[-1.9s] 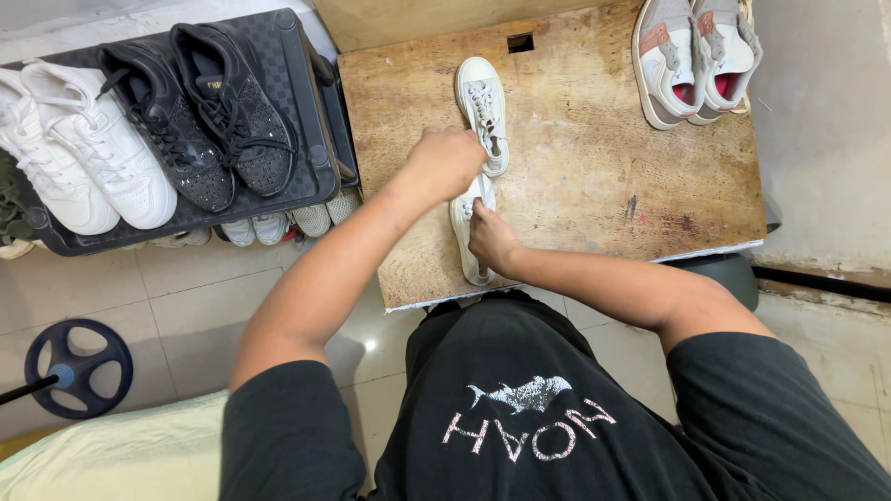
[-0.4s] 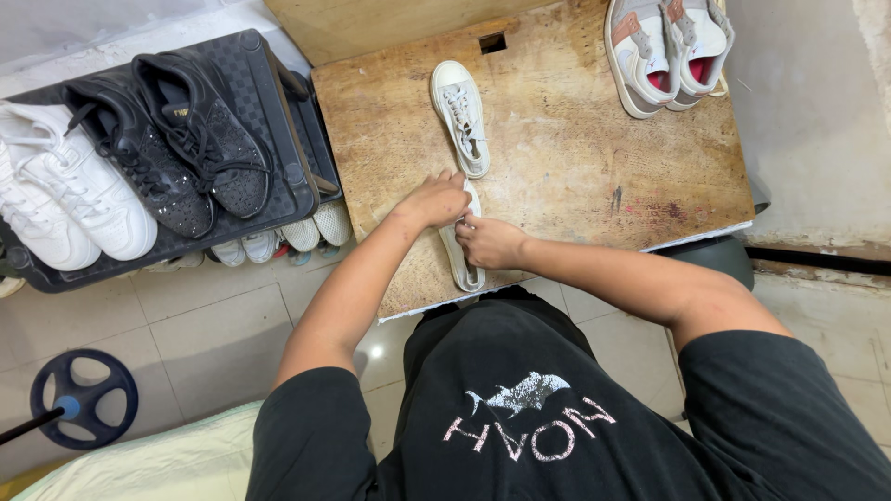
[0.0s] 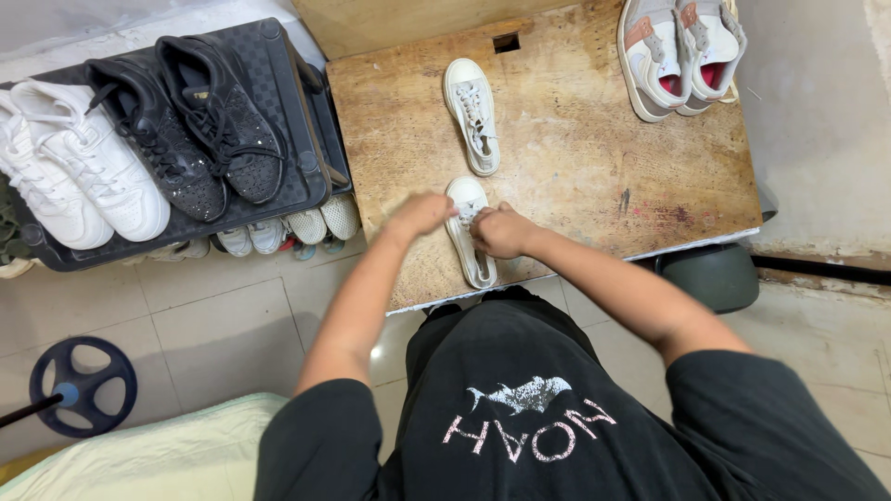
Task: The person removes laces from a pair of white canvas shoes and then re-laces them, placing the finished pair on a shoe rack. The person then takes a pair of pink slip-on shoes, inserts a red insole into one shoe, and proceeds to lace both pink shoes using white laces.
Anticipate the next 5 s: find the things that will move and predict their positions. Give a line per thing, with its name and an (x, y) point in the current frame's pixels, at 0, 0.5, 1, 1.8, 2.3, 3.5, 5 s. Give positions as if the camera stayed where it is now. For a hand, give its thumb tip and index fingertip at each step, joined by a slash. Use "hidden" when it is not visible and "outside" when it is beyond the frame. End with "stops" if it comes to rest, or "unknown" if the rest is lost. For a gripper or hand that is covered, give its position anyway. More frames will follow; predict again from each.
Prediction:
white canvas shoe: (471, 234) (467, 224) (470, 225) (469, 231) (470, 225) (495, 198) (456, 216)
white canvas shoe: (472, 116) (472, 116) (472, 116) (472, 116) (473, 108) (517, 162) (505, 206)
left hand: (463, 213)/(445, 225) (475, 246)/(469, 242) (462, 233)/(459, 239) (471, 235)/(467, 235) (469, 241)/(464, 234) (545, 222)/(540, 225) (476, 238)/(449, 242)
right hand: (480, 246)/(483, 241) (481, 238)/(471, 235) (477, 236)/(472, 232) (488, 222)/(483, 210) (490, 175)/(478, 161) (560, 207)/(553, 197) (510, 244)/(534, 212)

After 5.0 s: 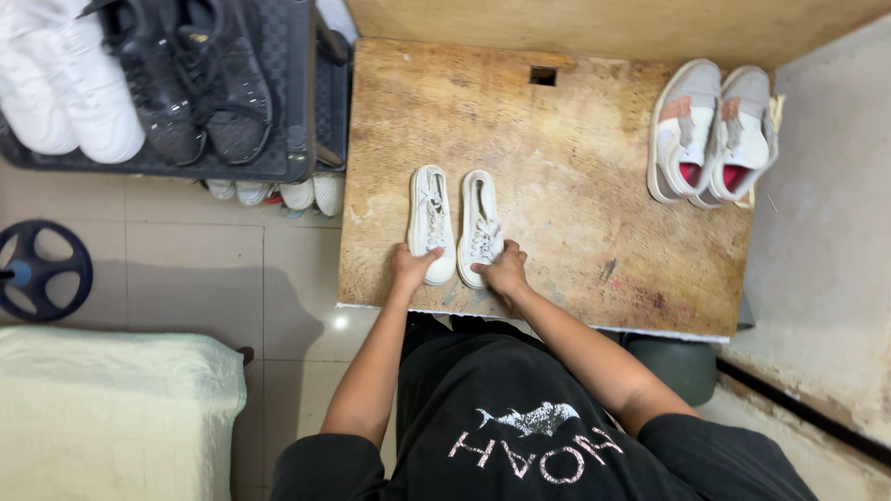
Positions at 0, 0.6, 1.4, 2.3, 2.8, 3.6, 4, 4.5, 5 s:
white canvas shoe: (432, 224) (395, 241) (210, 184) hidden hidden hidden hidden hidden hidden
white canvas shoe: (480, 228) (427, 241) (215, 181) (209, 192) hidden hidden hidden hidden (52, 152)
left hand: (444, 251)/(418, 247) (391, 280)/(377, 262) (192, 195)/(200, 183) (213, 167)/(216, 163) (117, 153)/(125, 147) (149, 227)/(154, 210) (162, 295)/(176, 272) (201, 264)/(213, 256) (198, 222)/(206, 219)
right hand: (473, 267)/(508, 242) (447, 273)/(449, 255) (240, 191)/(256, 174) (259, 173)/(261, 170) (174, 162)/(179, 160) (188, 223)/(192, 221) (221, 296)/(223, 292) (263, 274)/(264, 275) (247, 222)/(249, 224)

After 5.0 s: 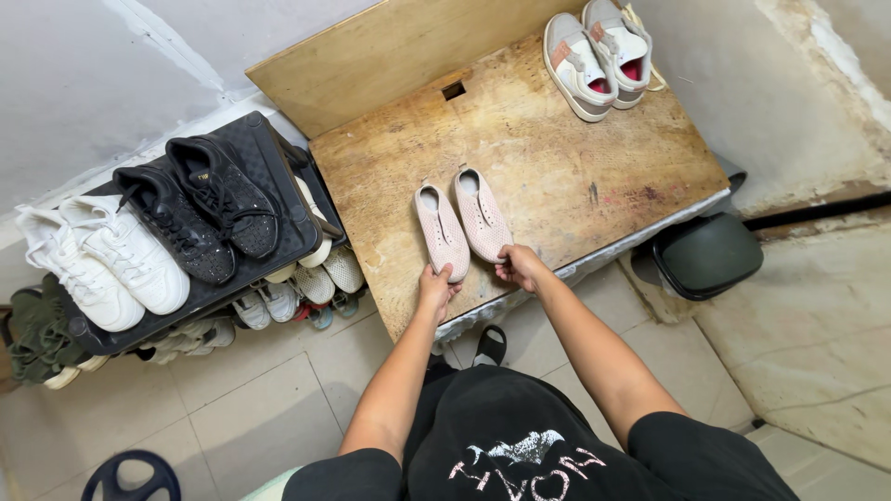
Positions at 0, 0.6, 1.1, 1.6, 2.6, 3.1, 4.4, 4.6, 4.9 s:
pink knit shoe: (441, 231) (594, 229) stops
pink knit shoe: (482, 216) (497, 217) (547, 240) (547, 240) (547, 240) (547, 240) (547, 240) (547, 240) (788, 182)
white shoelace: hidden hidden hidden hidden hidden (442, 248) (631, 222) (670, 216) (698, 193)
white shoelace: hidden hidden hidden hidden hidden hidden (657, 222) (671, 236) (654, 213)
left hand: (450, 264)/(448, 262) (452, 265)/(438, 265) (407, 264)/(409, 265) (431, 278)/(433, 276) (405, 249)/(420, 247) (434, 222)/(439, 218) (645, 226)/(653, 218) (659, 211)/(669, 203) (687, 196)/(697, 187)
right hand: (499, 254)/(498, 257) (525, 256)/(547, 249) (435, 264)/(438, 259) (440, 217)/(439, 203) (437, 234)/(431, 228) (455, 273)/(443, 274) (661, 219)/(653, 223) (694, 216)/(682, 223) (660, 230)/(662, 200)

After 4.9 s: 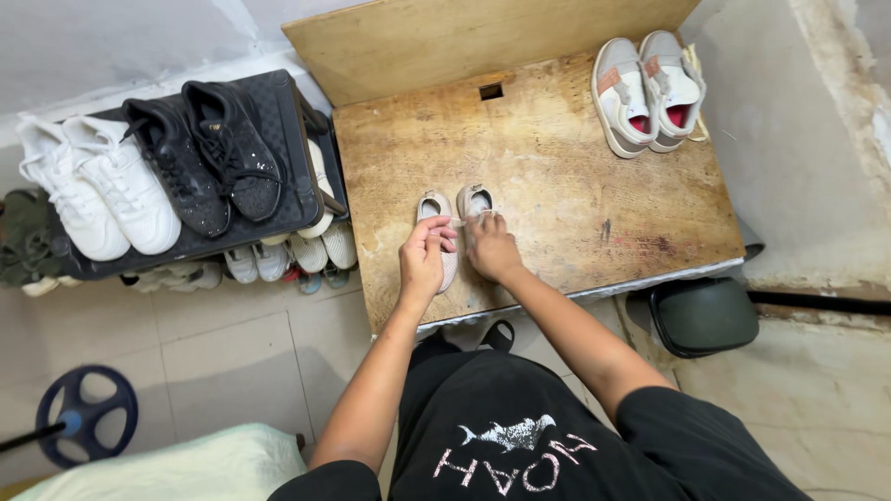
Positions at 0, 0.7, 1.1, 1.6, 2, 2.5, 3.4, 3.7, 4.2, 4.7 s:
pink knit shoe: (439, 239) (439, 239) (439, 239) (439, 239) (439, 239) (439, 239) (439, 239) (466, 239) (473, 233) (500, 236)
pink knit shoe: (480, 223) (541, 200) (569, 202) stops
white shoelace: (445, 227) (440, 228) (449, 197) (460, 211) (464, 218) (456, 239) (461, 235) (470, 225) (460, 239) (481, 246)
white shoelace: (473, 230) (531, 197) (516, 192) (545, 203) (588, 192) (536, 209) (590, 187) stops
left hand: (433, 231)/(446, 220) (432, 224)/(440, 216) (444, 201)/(447, 188) (457, 206)/(454, 201) (465, 214)/(462, 206) (455, 239)/(455, 234) (459, 237)/(461, 230) (478, 225)/(473, 222) (453, 243)/(452, 241) (512, 239)/(493, 229)
right hand: (472, 249)/(473, 218) (531, 226)/(525, 199) (497, 240)/(500, 216) (550, 210)/(550, 206) (591, 203)/(595, 184) (542, 212)/(540, 201) (542, 208)/(542, 198) (497, 242)/(485, 223) (506, 228)/(496, 218) (521, 223)/(517, 213)

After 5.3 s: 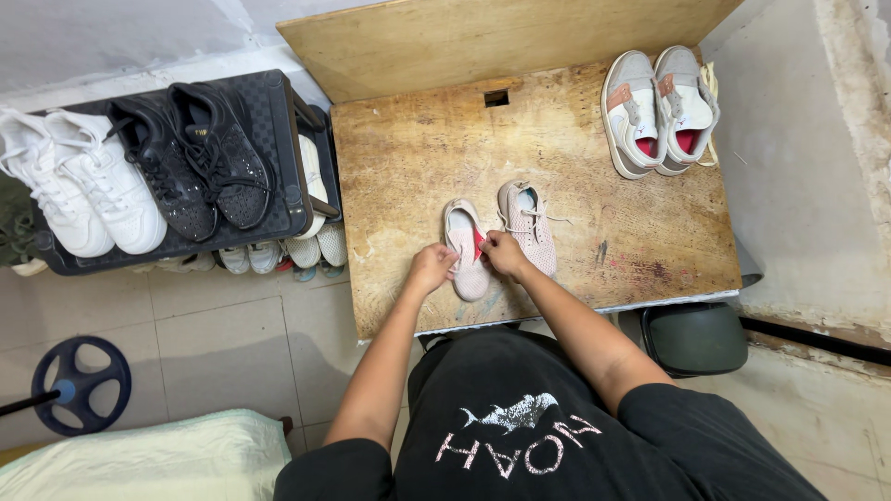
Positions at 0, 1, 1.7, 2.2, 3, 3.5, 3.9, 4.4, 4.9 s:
white shoelace: (451, 264) (438, 263) (425, 270) (417, 279) (416, 276) (415, 276) (481, 253) (487, 261) (484, 264)
left hand: (457, 256)/(451, 261) (468, 256)/(468, 252) (467, 259)/(468, 254) (470, 261)/(470, 259) (469, 259)/(467, 258) (471, 259)/(468, 259) (464, 261)/(462, 259) (468, 260)/(466, 244) (467, 248)/(465, 246)
right hand: (480, 243)/(482, 251) (487, 243)/(478, 242) (475, 267)/(480, 253) (479, 263)/(480, 255) (478, 262)/(480, 255) (476, 258)/(478, 259) (505, 244)/(499, 250) (491, 262)/(499, 260) (501, 245)/(504, 237)

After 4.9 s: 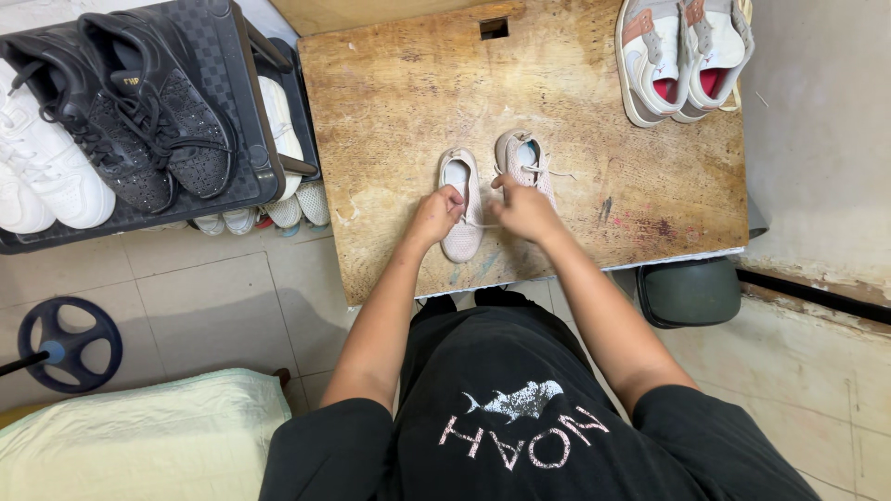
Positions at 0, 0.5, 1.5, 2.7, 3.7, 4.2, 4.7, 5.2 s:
pink knit shoe: (461, 206) (460, 202) (464, 207) (467, 203) (468, 197) (467, 198) (474, 193) (479, 188)
white shoelace: (482, 224) (473, 201) (455, 222) (457, 224) (462, 217) (445, 217) (471, 207) (495, 204)
left hand: (463, 208)/(461, 205) (457, 217)/(446, 197) (452, 219)/(452, 220) (455, 229)/(448, 223) (448, 201)/(454, 211) (416, 183)/(419, 195) (458, 188)/(460, 173) (474, 194)/(478, 187)
right hand: (500, 204)/(503, 194) (469, 203)/(464, 206) (461, 221)/(458, 217) (460, 221)/(459, 216) (460, 229)/(483, 197) (466, 230)/(498, 202) (509, 190)/(506, 199) (523, 187)/(522, 208)

